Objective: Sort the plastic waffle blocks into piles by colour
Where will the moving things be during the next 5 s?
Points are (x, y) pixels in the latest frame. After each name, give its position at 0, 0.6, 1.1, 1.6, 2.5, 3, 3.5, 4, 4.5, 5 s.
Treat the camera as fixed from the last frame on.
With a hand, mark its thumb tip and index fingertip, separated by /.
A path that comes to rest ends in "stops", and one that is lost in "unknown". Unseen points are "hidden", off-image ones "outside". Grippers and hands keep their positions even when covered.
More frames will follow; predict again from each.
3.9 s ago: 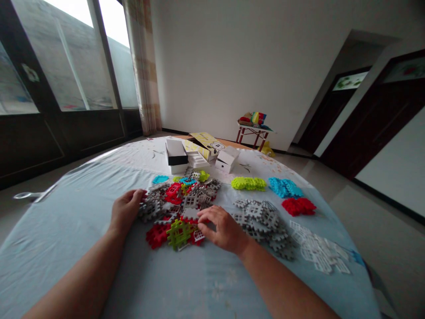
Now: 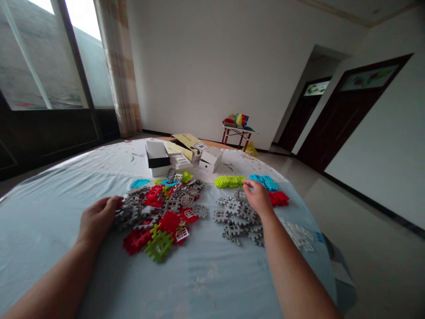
grey waffle block: (200, 211) (198, 212) (214, 195) hidden hidden hidden hidden hidden hidden hidden
square red waffle block: (169, 222) (169, 222) (169, 222) (169, 222) (181, 209) hidden hidden hidden hidden hidden
round red waffle block: (189, 215) (189, 215) (189, 215) (189, 215) (189, 215) (189, 215) (189, 215) (187, 214) (199, 210) (212, 199)
white window piece: (189, 213) (189, 213) (189, 213) (189, 213) (189, 213) (189, 213) (189, 213) (189, 213) (198, 216) (207, 219)
right hand: (246, 186)/(242, 183) (198, 220)/(193, 212) (220, 194)/(215, 192) (241, 187)/(237, 183) (183, 224)/(182, 202) unknown

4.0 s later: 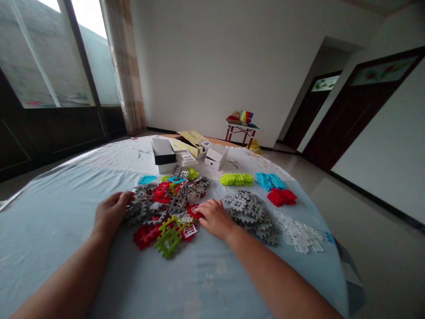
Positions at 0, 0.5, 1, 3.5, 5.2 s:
round red waffle block: (194, 211) (206, 207) (219, 196) hidden hidden
white window piece: (196, 209) (205, 213) (214, 216) (214, 216) (255, 203)
right hand: (200, 220)/(194, 214) (210, 201)/(206, 198) (227, 190)/(223, 186) (265, 185)/(264, 179) (261, 207)/(255, 201)

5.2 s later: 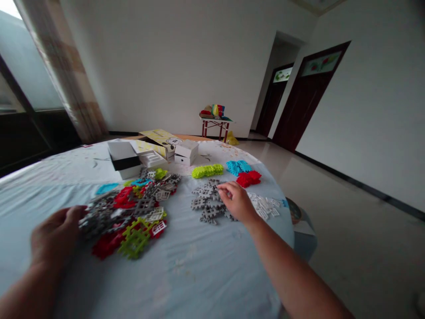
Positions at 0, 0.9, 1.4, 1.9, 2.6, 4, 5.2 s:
white window piece: (158, 228) (158, 226) (224, 195) hidden hidden hidden hidden
grey waffle block: hidden hidden hidden hidden (144, 221) (209, 200) hidden
left hand: (82, 209)/(86, 211) (163, 224)/(156, 233) (226, 190)/(219, 197) (219, 179)/(214, 182) (162, 220)/(160, 219) (217, 194)/(212, 199) (129, 198)/(129, 198)
right hand: (223, 192)/(218, 188) (179, 245)/(175, 244) (180, 243)/(176, 243) (184, 244)/(179, 244) (183, 245)/(178, 246) (184, 244)/(177, 244) (184, 244)/(177, 247)

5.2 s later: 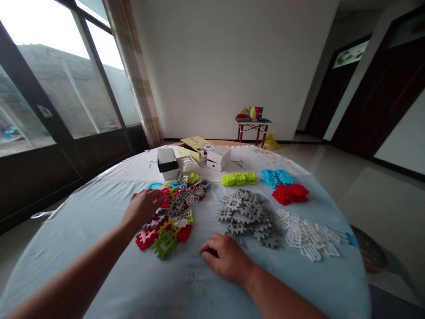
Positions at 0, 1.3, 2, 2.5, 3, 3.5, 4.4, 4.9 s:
lime green frame block: (164, 244) (175, 222) (238, 174) hidden hidden hidden hidden hidden
lime green waffle block: (167, 228) (167, 228) (167, 228) (167, 228) (167, 228) (174, 213) (230, 176) hidden
left hand: (164, 198)/(165, 197) (171, 228)/(181, 216) (235, 180)/(234, 170) (225, 173)/(221, 165) (174, 215)/(176, 209) (175, 221)/(177, 201) (231, 177)/(225, 165) (192, 187)/(191, 187)

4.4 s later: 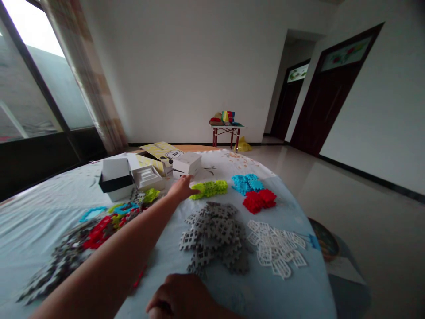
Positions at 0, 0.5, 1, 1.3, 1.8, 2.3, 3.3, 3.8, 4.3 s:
round lime green block: (141, 256) (141, 256) (142, 255) (146, 246) (147, 240) (149, 240) (218, 184) hidden hidden
left hand: (199, 190)/(193, 177) (144, 214)/(144, 213) (138, 267)/(145, 249) (138, 258)/(139, 250) (135, 236)/(135, 241) (143, 252)/(147, 236) (221, 182)/(215, 173) (162, 203)/(162, 201) (136, 266)/(142, 255)

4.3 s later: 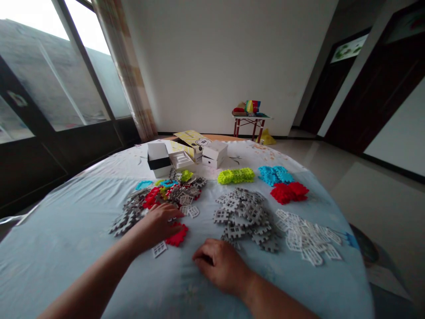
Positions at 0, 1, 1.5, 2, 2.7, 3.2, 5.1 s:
arched white window piece: (185, 210) (258, 225) hidden hidden hidden hidden hidden
white window piece: (193, 212) (193, 212) (193, 212) (186, 212) (194, 206) (260, 224) hidden
white window piece: (159, 249) (159, 249) (159, 249) (159, 249) (159, 249) hidden (177, 222)
left hand: (183, 225)/(184, 218) (253, 220)/(244, 231) (254, 203)/(250, 199) (191, 211)/(191, 208) (194, 207)/(193, 210) (255, 224)/(249, 226) (179, 220)/(180, 217)
right hand: (198, 263)/(193, 264) (198, 260)/(194, 256) (200, 262)/(195, 260) (199, 262)/(193, 260) (199, 262)/(193, 260) (198, 261)/(196, 259) (201, 253)/(196, 251)

